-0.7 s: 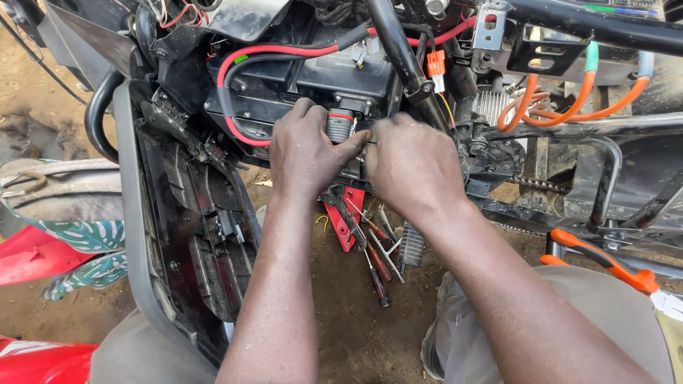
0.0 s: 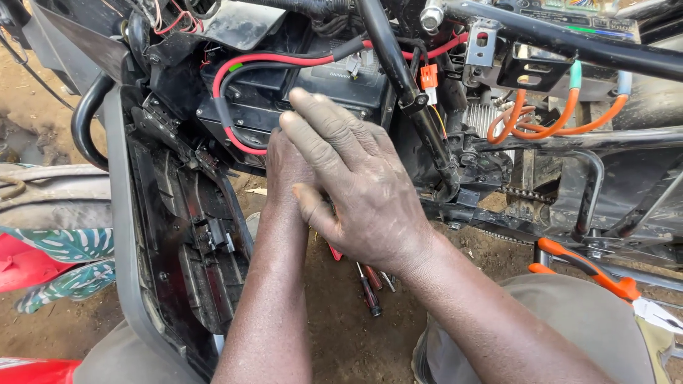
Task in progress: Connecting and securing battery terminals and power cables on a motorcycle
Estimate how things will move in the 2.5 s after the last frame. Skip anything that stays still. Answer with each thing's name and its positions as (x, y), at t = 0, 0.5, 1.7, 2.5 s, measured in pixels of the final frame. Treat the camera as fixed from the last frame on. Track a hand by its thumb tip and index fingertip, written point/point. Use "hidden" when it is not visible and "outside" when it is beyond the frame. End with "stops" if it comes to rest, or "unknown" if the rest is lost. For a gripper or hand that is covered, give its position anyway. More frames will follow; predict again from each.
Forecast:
grey battery plug with red and black cables: (337, 135) (339, 132) (330, 162) (334, 157)
left hand: (333, 145)/(321, 135) (343, 157)/(324, 137) (342, 116)/(355, 105) (344, 104)/(354, 76)
right hand: (297, 182)/(287, 119) (329, 167)/(319, 147) (373, 136)/(337, 95) (348, 182)/(356, 75)

